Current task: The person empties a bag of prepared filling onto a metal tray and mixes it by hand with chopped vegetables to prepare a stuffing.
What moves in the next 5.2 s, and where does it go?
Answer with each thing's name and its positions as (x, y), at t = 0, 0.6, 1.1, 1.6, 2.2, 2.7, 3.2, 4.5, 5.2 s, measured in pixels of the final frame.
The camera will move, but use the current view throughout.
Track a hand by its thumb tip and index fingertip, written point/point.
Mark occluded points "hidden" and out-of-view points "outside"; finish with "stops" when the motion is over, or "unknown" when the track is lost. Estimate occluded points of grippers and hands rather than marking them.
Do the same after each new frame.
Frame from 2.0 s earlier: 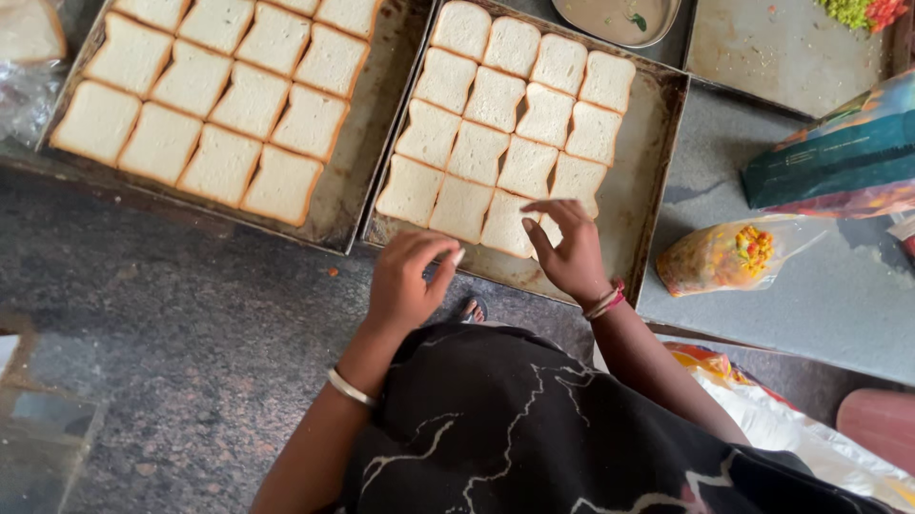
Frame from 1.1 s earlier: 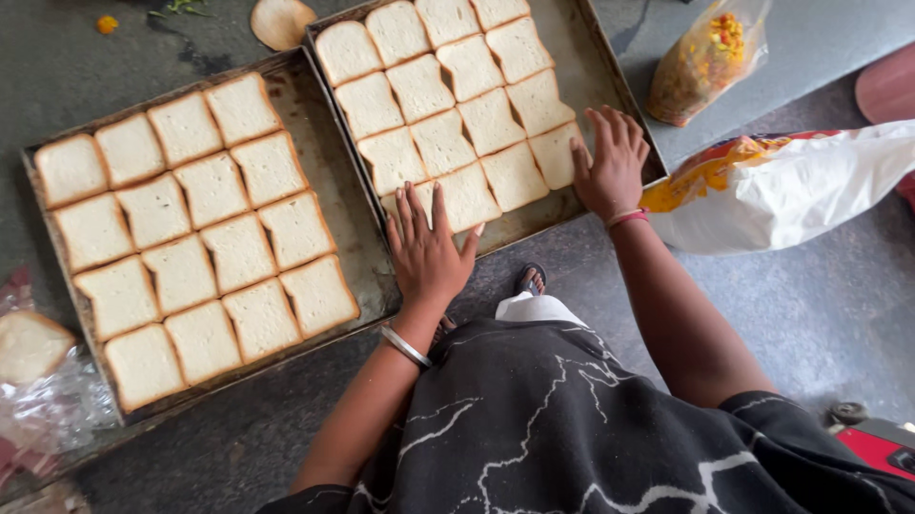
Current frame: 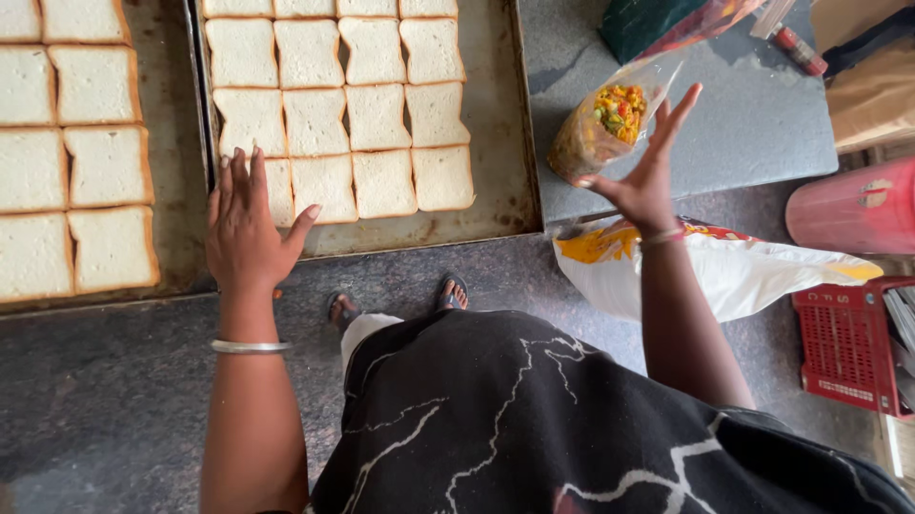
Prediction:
metal tray of bread slices: (365, 93) (365, 93) (284, 111) (234, 101) (223, 88) (218, 101) (136, 109) stops
metal tray of bread slices: (43, 143) (43, 143) (43, 143) outside outside outside outside stops
teal printed shopping bag: (672, 24) (672, 24) (672, 24) (672, 24) (672, 24) (672, 24) (672, 24) (672, 24) outside
left hand: (317, 206)/(255, 148) (234, 192)/(196, 143) (148, 220)/(113, 159) (97, 229)/(66, 173) (91, 213)/(55, 172) (60, 225)/(24, 187) (258, 184)/(220, 148) (331, 191)/(299, 163) (345, 183)/(313, 160)
right hand: (585, 178)/(688, 100) (539, 158)/(665, 108) (425, 180)/(479, 130) (411, 142)/(439, 95) (380, 122)/(408, 67) (452, 109)/(467, 60) (475, 136)/(487, 88) (447, 152)/(441, 97) outside

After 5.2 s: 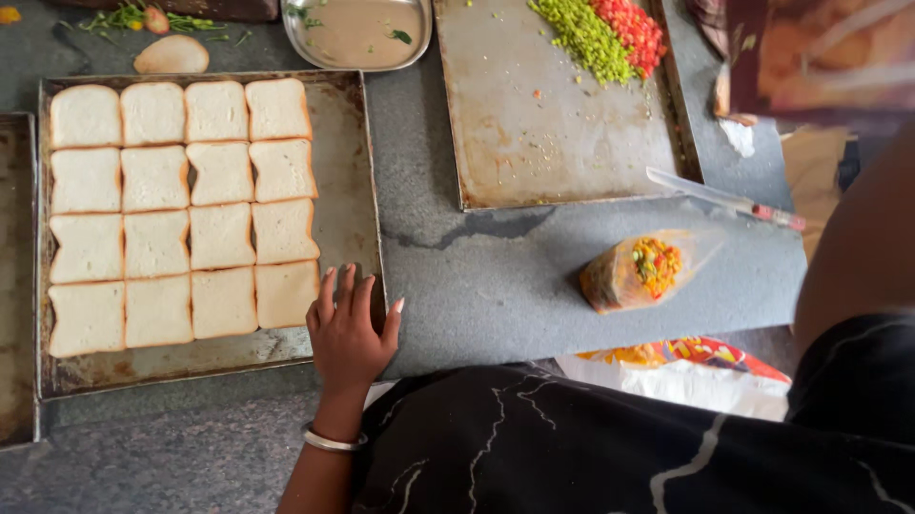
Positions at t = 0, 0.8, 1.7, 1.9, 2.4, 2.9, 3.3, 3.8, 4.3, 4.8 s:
clear plastic filling bag: (643, 270) (643, 270) (643, 270) (643, 270) (643, 270) (665, 298) (801, 290) (755, 202) (765, 186) (768, 208)
metal tray with chopped vegetables: (565, 89) (565, 89) (565, 89) (549, 157) (520, 191) (530, 151) (551, 172) (532, 198) (536, 203) (530, 225)
yellow-orange vegetable filling: (635, 273) (635, 273) (635, 273) (635, 273) (635, 273) (655, 295) (781, 291) (739, 205) (748, 191) (751, 204)
chopped red tomatoes: (631, 31) (631, 31) hidden hidden hidden (635, 102) (635, 103) (621, 117) (624, 135) (616, 160)
chopped green peppers: (583, 37) (583, 37) (583, 37) (583, 37) (579, 66) (575, 95) (580, 112) (561, 130) (565, 146) (563, 169)
left hand: (397, 301)/(368, 279) (419, 293)/(386, 270) (427, 323)/(398, 290) (421, 328)/(396, 290) (432, 318)/(427, 281) (456, 270)/(446, 274) (463, 302)/(447, 303) (461, 341)/(443, 343) (459, 349)/(442, 350) (464, 364)/(442, 360)
right hand: (783, 26)/outside (563, 49)/outside (453, 268)/(480, 239) (432, 288)/(461, 240) (564, 311)/(670, 329) (716, 300)/(696, 291) (901, 311)/(856, 298) (834, 215)/(806, 212) (704, 208)/(793, 188) (730, 225)/(780, 198)

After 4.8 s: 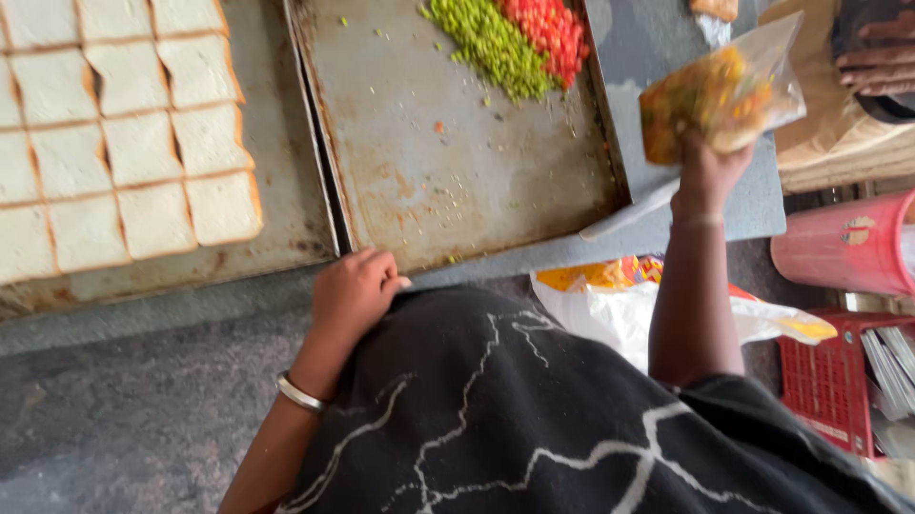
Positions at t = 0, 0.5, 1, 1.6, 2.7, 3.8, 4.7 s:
clear plastic filling bag: (715, 100) (516, 173) (482, 186) (468, 192) (444, 193) (482, 158) (492, 137)
metal tray with chopped vegetables: (457, 117) (444, 131) stops
yellow-orange vegetable filling: (703, 106) (514, 181) (455, 180) (445, 187) (440, 200) (426, 190) (430, 188)
chopped red tomatoes: (546, 31) (528, 51) stops
left hand: (408, 282)/(385, 279) (391, 274)/(375, 275) (378, 268)/(368, 268) (381, 271)/(374, 271) (414, 168)/(415, 159) (392, 241)/(384, 204) (390, 234)/(374, 199)
right hand: (682, 131)/(733, 100) (527, 202)/(545, 141) (494, 223)/(542, 140) (495, 216)/(505, 163) (488, 170)/(491, 167) (483, 176)/(483, 168) (491, 155)/(494, 135)

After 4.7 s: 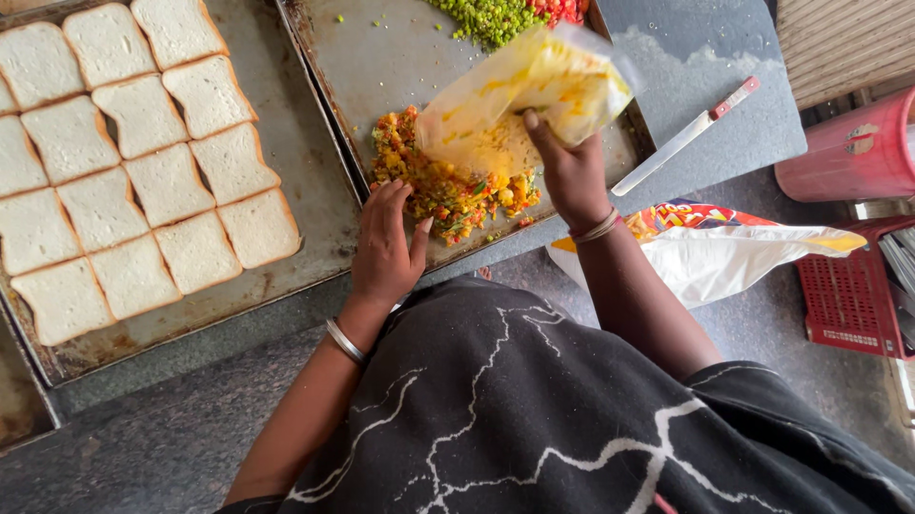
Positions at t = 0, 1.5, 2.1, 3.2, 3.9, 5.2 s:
clear plastic filling bag: (522, 103) (573, 107) (686, 6) (662, 46) stops
chopped red tomatoes: (560, 10) (560, 10) (560, 10) (560, 10) outside (531, 140)
right hand: (523, 122)/(524, 100) (634, 114)/(602, 109) (723, 63)/(689, 46) (541, 41)/outside (526, 52)/(540, 3) (519, 107)/(500, 118)

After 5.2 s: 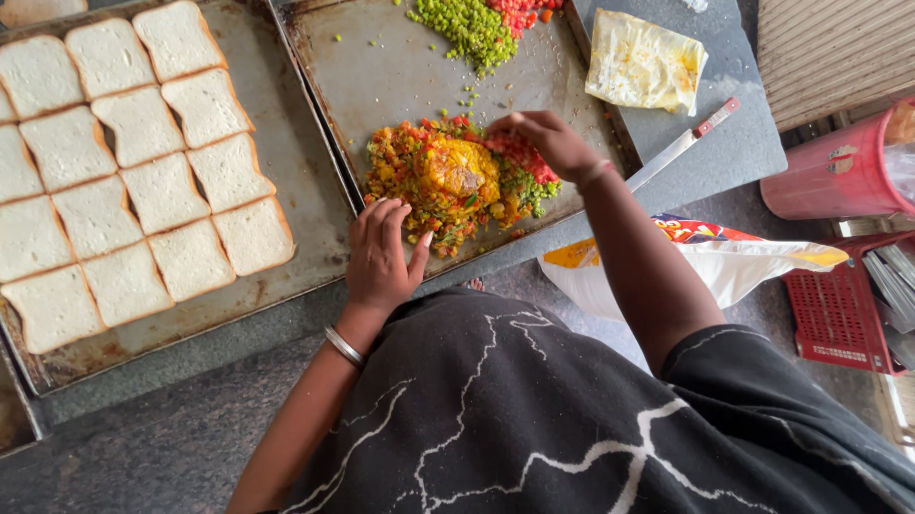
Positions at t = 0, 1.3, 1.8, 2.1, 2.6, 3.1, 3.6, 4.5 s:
right hand: (512, 120)/(493, 131) (427, 212)/(410, 155) (458, 141)/(465, 106) (456, 211)/(446, 139) (464, 141)/(469, 111) (525, 229)/(514, 140) (484, 142)/(482, 108) (482, 130)/(482, 104)

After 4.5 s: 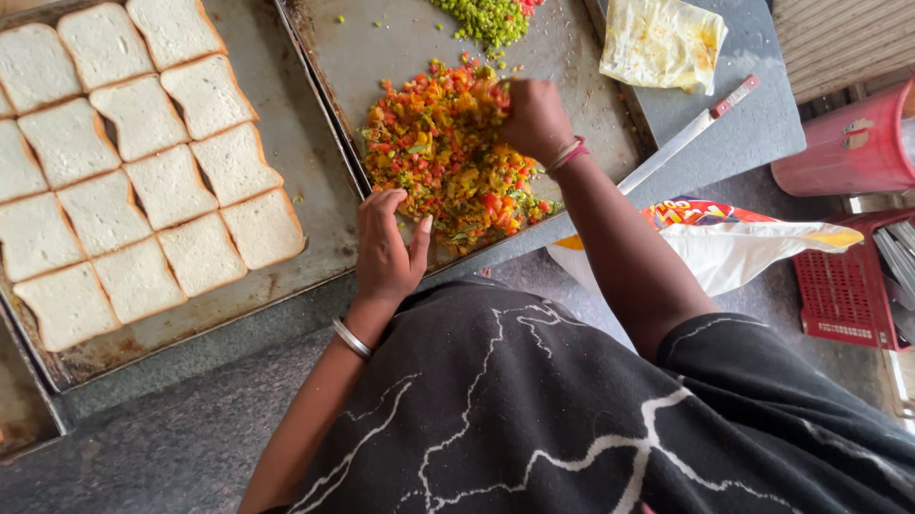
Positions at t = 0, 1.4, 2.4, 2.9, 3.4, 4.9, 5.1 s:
yellow-orange vegetable filling: (452, 153) (454, 146) (470, 136) (466, 140) (457, 145) stops
left hand: (429, 218)/(404, 190) (421, 212)/(395, 186) (393, 222)/(361, 179) (393, 219)/(361, 181) (391, 218)/(359, 183) (404, 210)/(376, 179) (409, 210)/(380, 181)
right hand: (491, 119)/(491, 92) (435, 181)/(422, 146) (399, 206)/(386, 180) (412, 221)/(399, 208) (506, 198)/(495, 185) (502, 133)/(498, 79) (505, 169)/(520, 90)

